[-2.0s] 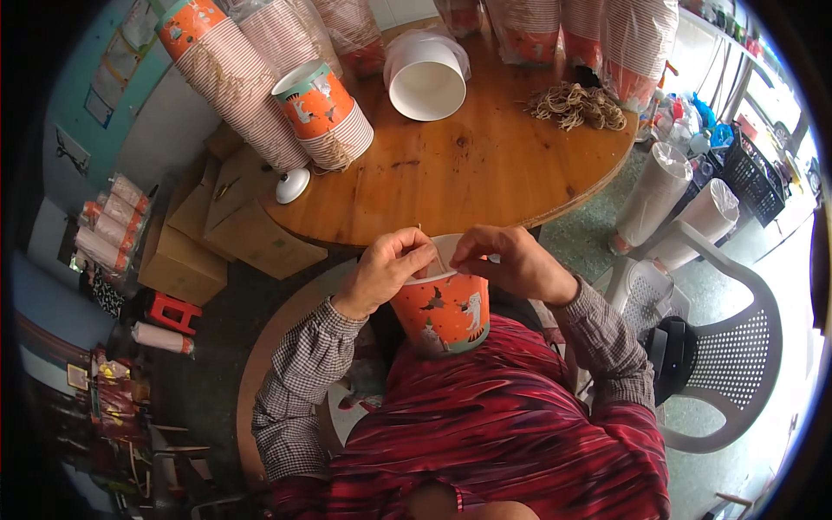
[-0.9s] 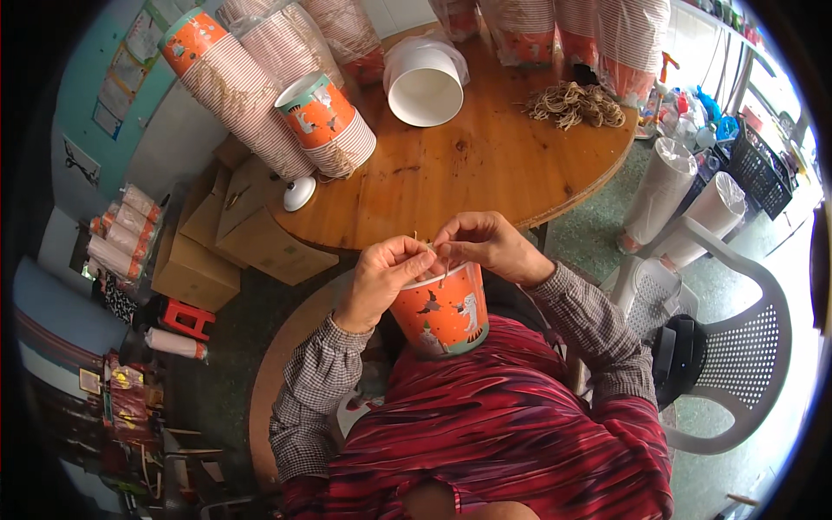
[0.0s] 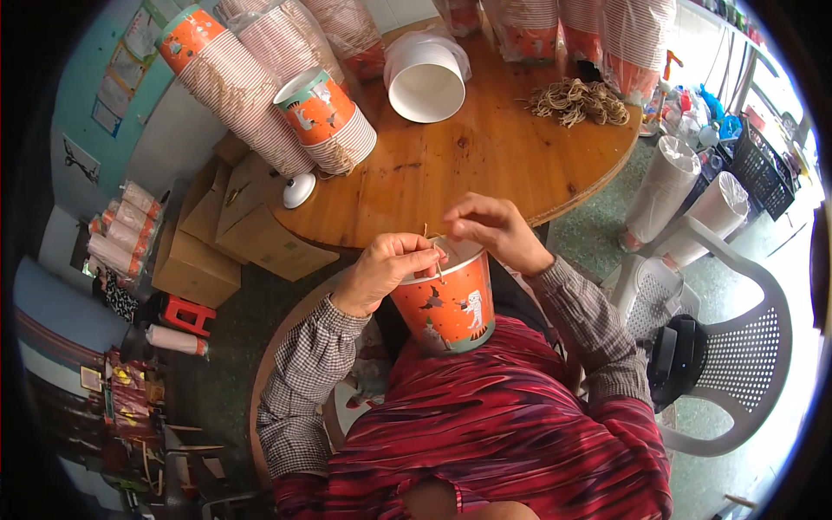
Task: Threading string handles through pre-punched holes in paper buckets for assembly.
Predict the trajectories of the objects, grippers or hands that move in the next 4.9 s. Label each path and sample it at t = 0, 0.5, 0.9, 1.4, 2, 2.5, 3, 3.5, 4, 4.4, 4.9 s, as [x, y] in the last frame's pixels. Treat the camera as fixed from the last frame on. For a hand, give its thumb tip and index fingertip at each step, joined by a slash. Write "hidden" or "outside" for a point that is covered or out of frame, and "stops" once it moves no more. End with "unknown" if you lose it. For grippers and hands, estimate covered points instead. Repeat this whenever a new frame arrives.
left hand: [437, 252]/[444, 261] [434, 251]/[442, 258] [434, 257]/[439, 250] [440, 260]/[439, 252] [416, 244]/[423, 239] [446, 257]/[451, 241] [436, 246]/[437, 234] [431, 249]/[433, 244] [433, 257]/[434, 254] [431, 249]/[439, 260] [429, 244]/[438, 253]
right hand: [455, 235]/[447, 225] [450, 262]/[446, 250] [462, 233]/[469, 235] [447, 273]/[454, 261] [465, 240]/[471, 247] [453, 252]/[463, 250] [457, 239]/[448, 240] [450, 258]/[454, 256] [451, 255]/[454, 250] [447, 255]/[447, 247] [444, 260]/[446, 247]

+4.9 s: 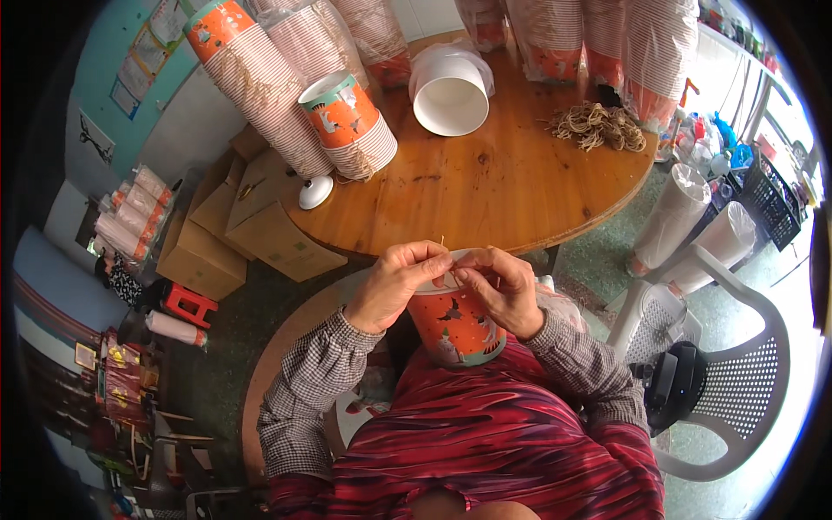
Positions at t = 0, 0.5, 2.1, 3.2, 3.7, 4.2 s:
left hand: [448, 256]/[456, 265] [442, 277]/[444, 275] [426, 280]/[430, 280] [443, 277]/[434, 280] [442, 284]/[438, 281] [445, 287]/[447, 274]
right hand: [462, 273]/[465, 260] [471, 267]/[474, 267] [444, 244]/[446, 251] [452, 236]/[456, 234] [486, 253]/[476, 248] [442, 250]/[432, 247]

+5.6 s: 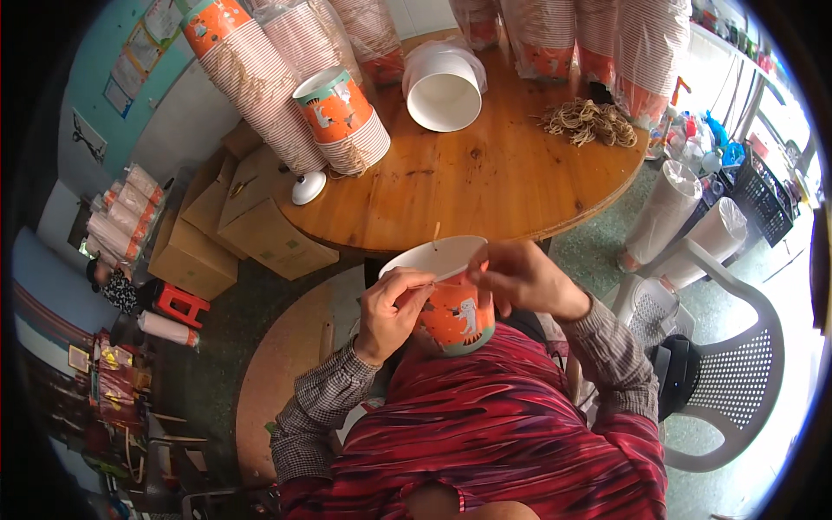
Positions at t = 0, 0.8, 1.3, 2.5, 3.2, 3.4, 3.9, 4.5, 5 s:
orange printed paper bucket: [445, 296] [438, 284] [449, 285] [361, 241] [397, 61] [360, 56] [325, 102] stops
tan twine string handle: [449, 272] [456, 259] [478, 280] [384, 265] hidden hidden hidden hidden hidden
left hand: [431, 288]/[432, 277] [433, 291]/[441, 287] [429, 326]/[434, 323] [354, 294]/[347, 287] [380, 283]/[381, 273] [383, 284]/[382, 276] [387, 289]/[386, 281] [392, 290]/[391, 282] [390, 294]/[389, 288]
right hand: [476, 276]/[472, 276] [467, 323]/[456, 314] [510, 227]/[517, 226] [448, 277]/[446, 267] [437, 51]/[438, 54] [390, 32]/[391, 35] [321, 75]/[328, 72] [331, 83]/[335, 78] [346, 60]/[346, 55]

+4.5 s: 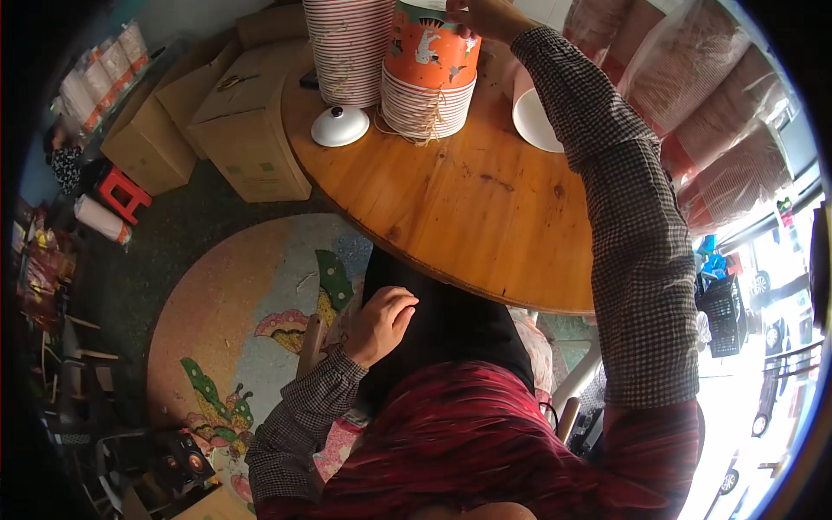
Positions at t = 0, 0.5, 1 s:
left hand: [414, 309]/[415, 300] [403, 308]/[404, 300] [381, 297]/[381, 295]
right hand: [445, 17]/[453, 15] [493, 7]/[491, 1] [619, 145]/[616, 143]

